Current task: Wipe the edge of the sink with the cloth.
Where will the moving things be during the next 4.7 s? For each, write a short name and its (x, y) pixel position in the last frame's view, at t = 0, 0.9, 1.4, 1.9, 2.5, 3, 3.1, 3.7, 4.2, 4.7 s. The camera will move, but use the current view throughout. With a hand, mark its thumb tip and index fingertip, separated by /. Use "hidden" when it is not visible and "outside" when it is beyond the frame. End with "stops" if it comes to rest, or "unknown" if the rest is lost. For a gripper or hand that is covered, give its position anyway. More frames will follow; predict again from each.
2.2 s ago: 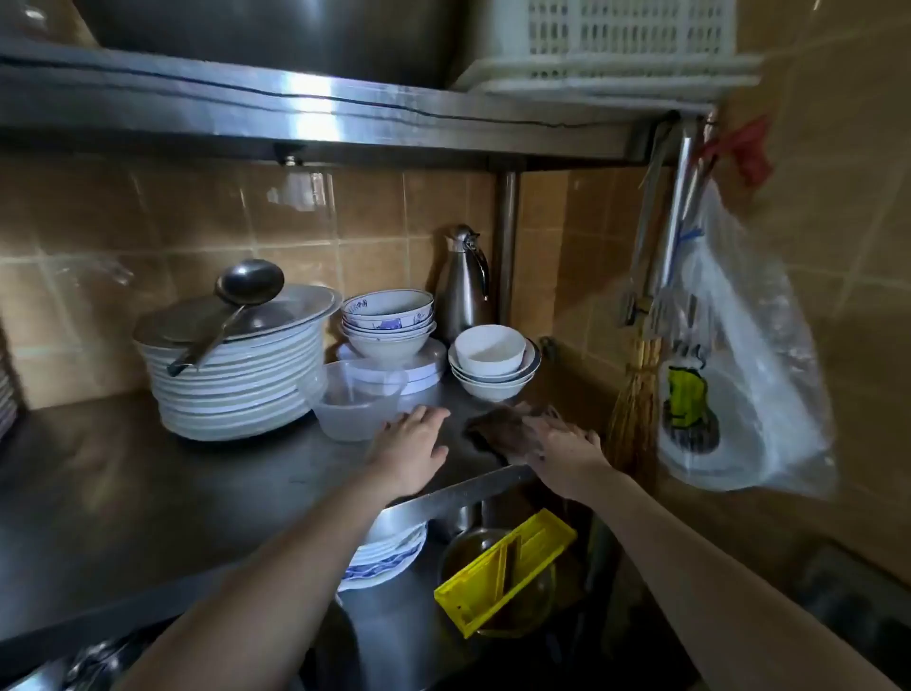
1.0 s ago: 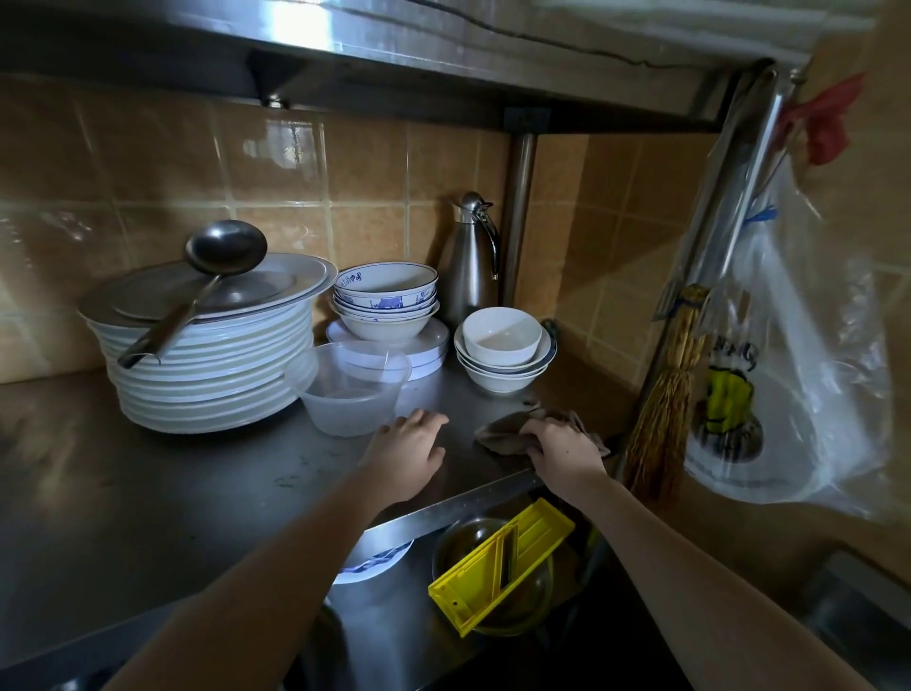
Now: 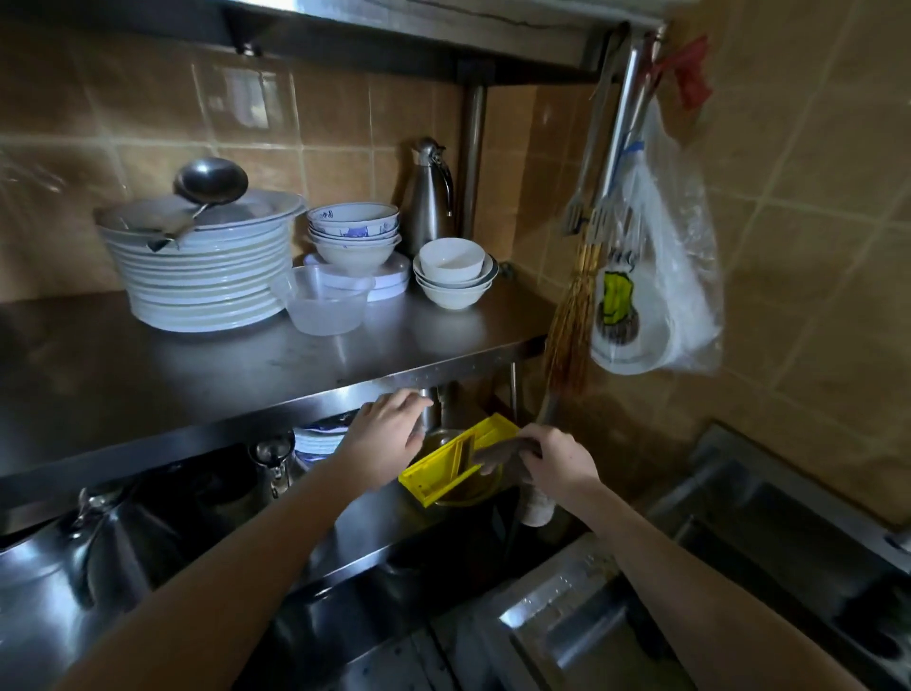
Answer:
brown cloth: (524, 473) (524, 640) (520, 607) (520, 612) (574, 568) (564, 576) (585, 559) (554, 593) (615, 537) (614, 533)
left hand: (418, 428)/(427, 400) (390, 599)/(394, 567) (422, 618)/(424, 586) (477, 631)/(475, 596) (493, 621)/(491, 592) (485, 617)/(481, 591) (486, 615)/(484, 590) (501, 594)/(507, 570) (530, 559)/(535, 542) (568, 554)/(564, 540)
right hand: (526, 448)/(511, 439) (544, 601)/(527, 581) (527, 646)/(524, 623) (539, 666)/(518, 629) (580, 596)/(568, 573) (576, 611)/(564, 589) (595, 589)/(586, 564) (582, 641)/(554, 599) (621, 564)/(609, 523) (617, 564)/(610, 524)

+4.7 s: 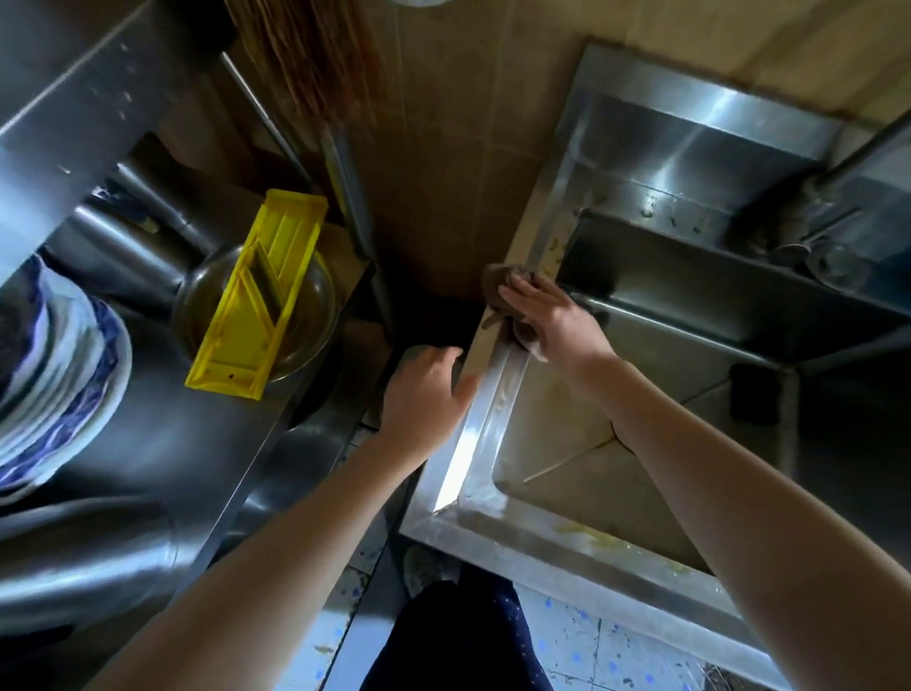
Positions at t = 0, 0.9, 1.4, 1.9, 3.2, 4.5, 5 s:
brown cloth: (511, 296) (551, 198) (590, 171) (695, 213) (617, 194) (530, 285) (525, 295)
left hand: (474, 370)/(459, 347) (528, 283)/(507, 257) (541, 264)/(528, 220) (554, 256)/(556, 216) (549, 244)/(551, 216) (471, 313)/(462, 280) (461, 372)/(450, 333)
right hand: (527, 330)/(503, 288) (556, 224)/(540, 194) (586, 201)/(587, 165) (688, 232)/(706, 204) (619, 221)/(616, 188) (551, 308)/(529, 287) (543, 318)/(527, 295)

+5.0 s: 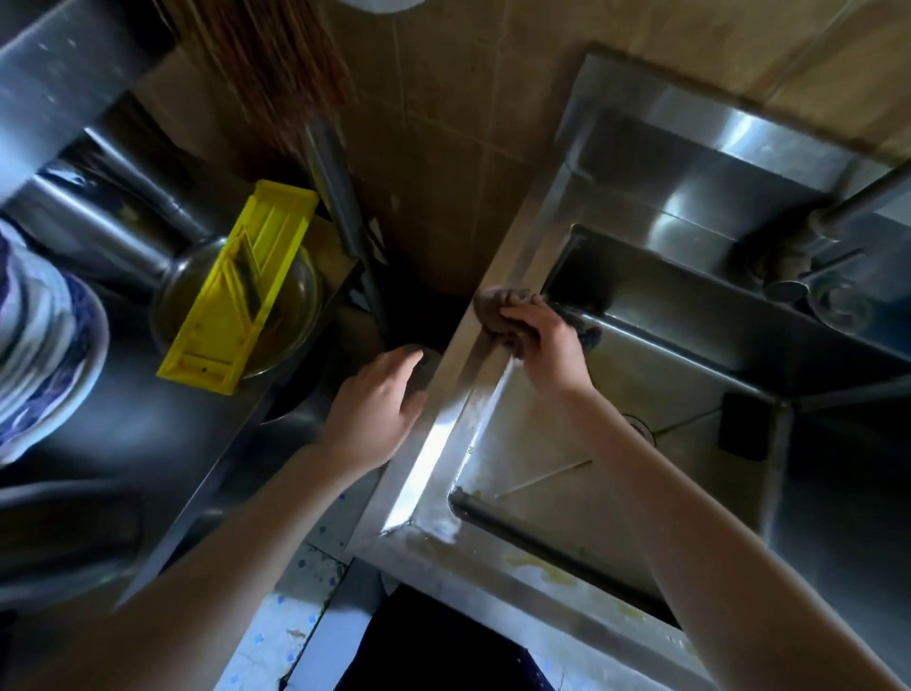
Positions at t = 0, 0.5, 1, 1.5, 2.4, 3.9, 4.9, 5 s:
brown cloth: (503, 312) (458, 407) (446, 444) (472, 502) (461, 576) (507, 575) outside outside
left hand: (424, 391)/(419, 348) (413, 437)/(407, 392) (386, 465)/(380, 423) (383, 486)/(386, 445) (394, 523)/(399, 479) (430, 549)/(440, 495) (595, 657)/(580, 568) (621, 672)/(605, 581)
right hand: (519, 338)/(505, 312) (490, 438)/(459, 413) (482, 474)/(447, 452) (470, 476)/(442, 474) (474, 628)/(471, 572) (505, 596)/(525, 557) outside/(753, 685) outside

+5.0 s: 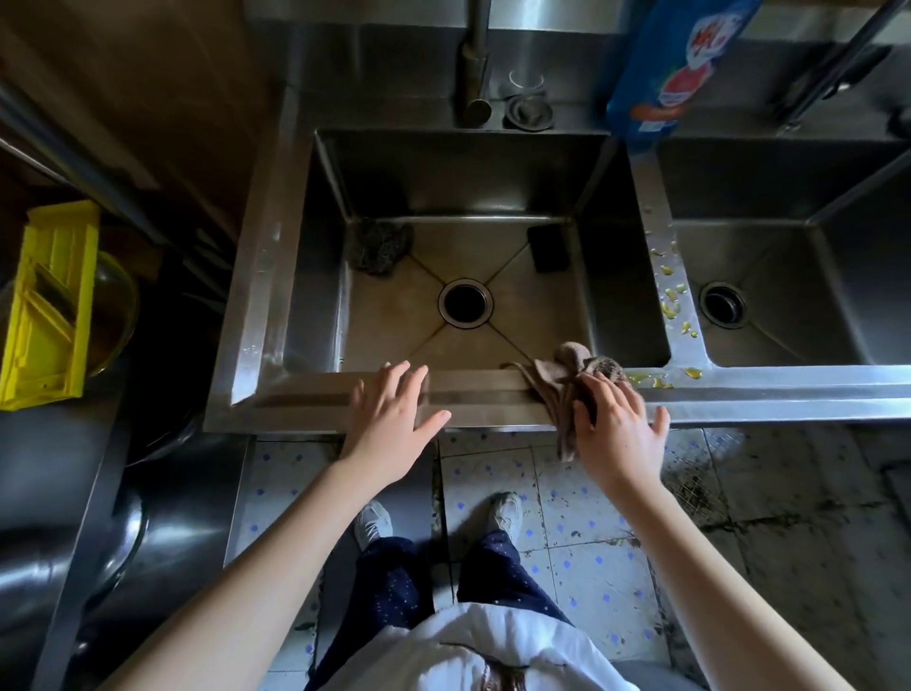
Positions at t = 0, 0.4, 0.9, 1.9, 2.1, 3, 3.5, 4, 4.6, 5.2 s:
brown cloth: (571, 385) (583, 384) (656, 380) (665, 368) (672, 356) (640, 239) (636, 229) (633, 201) (651, 232) (629, 192)
left hand: (445, 407)/(422, 361) (518, 402)/(489, 358) (552, 404)/(527, 359) (611, 384)/(573, 361) (617, 387)/(576, 364) (628, 351)/(590, 341) (615, 352)/(583, 345) (608, 354)/(578, 348) (657, 327)/(616, 323) (681, 313)/(646, 292)
right hand: (581, 401)/(586, 375) (592, 404)/(589, 374) (676, 400)/(666, 371) (691, 375)/(665, 350) (698, 343)/(667, 331) (660, 236)/(635, 220) (662, 214)/(625, 215) (661, 187)/(628, 175) (669, 242)/(644, 228) (648, 182)/(622, 168)

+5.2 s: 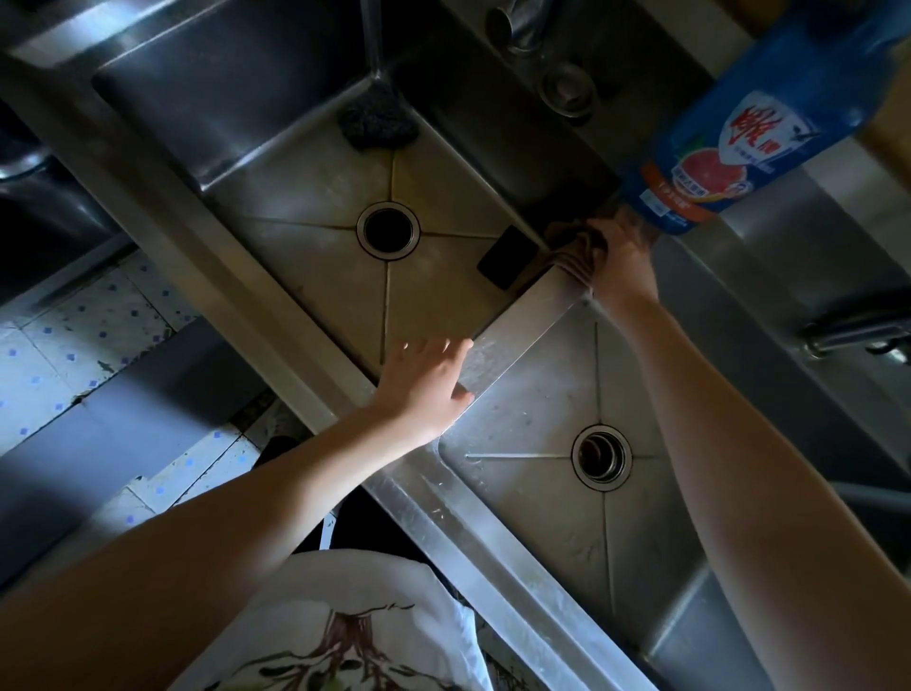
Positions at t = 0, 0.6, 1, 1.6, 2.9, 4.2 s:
brown cloth: (576, 249) (461, 366) (448, 371) (398, 374) (184, 179) (151, 161)
left hand: (471, 382)/(467, 335) (345, 346)/(350, 319) (310, 319)/(324, 296) (260, 249)/(282, 235) (65, 114)/(91, 97) (65, 93)/(88, 80)
right hand: (600, 255)/(592, 220) (453, 396)/(455, 356) (439, 414)/(445, 375) (402, 407)/(403, 373) (167, 181)/(199, 163) (157, 153)/(179, 177)

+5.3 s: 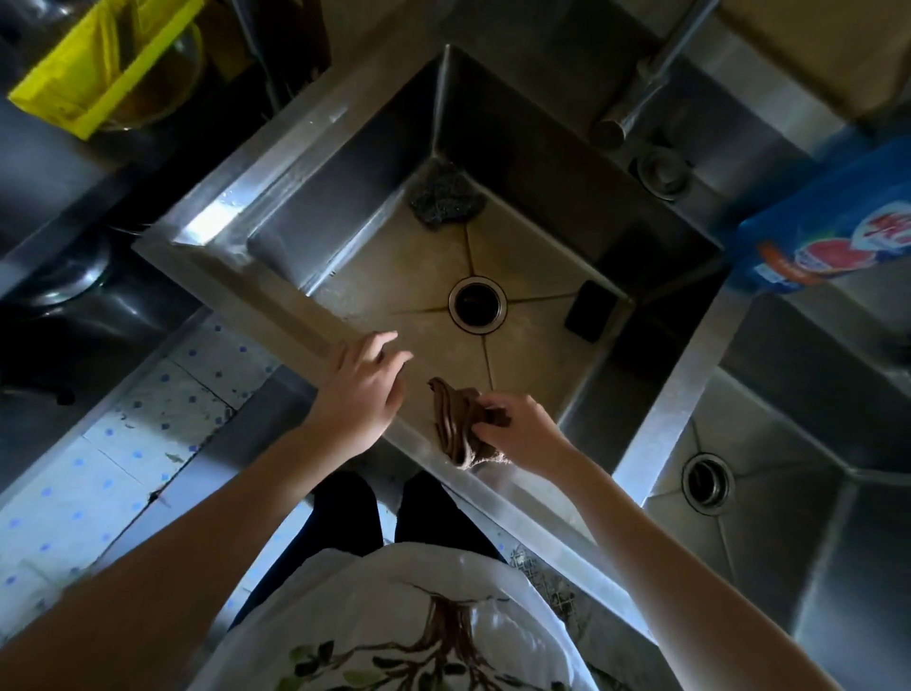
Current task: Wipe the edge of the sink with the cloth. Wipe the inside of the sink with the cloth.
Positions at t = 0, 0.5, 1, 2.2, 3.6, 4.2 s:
brown cloth: (464, 423) (536, 443) (560, 460) (596, 391) (576, 434) (592, 411)
left hand: (390, 385)/(400, 362) (436, 403)/(442, 381) (461, 421)/(468, 398) (491, 426)/(479, 436) (474, 418)/(463, 420) (448, 416)/(446, 405)
right hand: (480, 429)/(464, 415) (553, 441)/(531, 430) (577, 445)/(588, 457) (615, 377)/(608, 381) (605, 421)/(595, 433) (611, 403)/(602, 409)

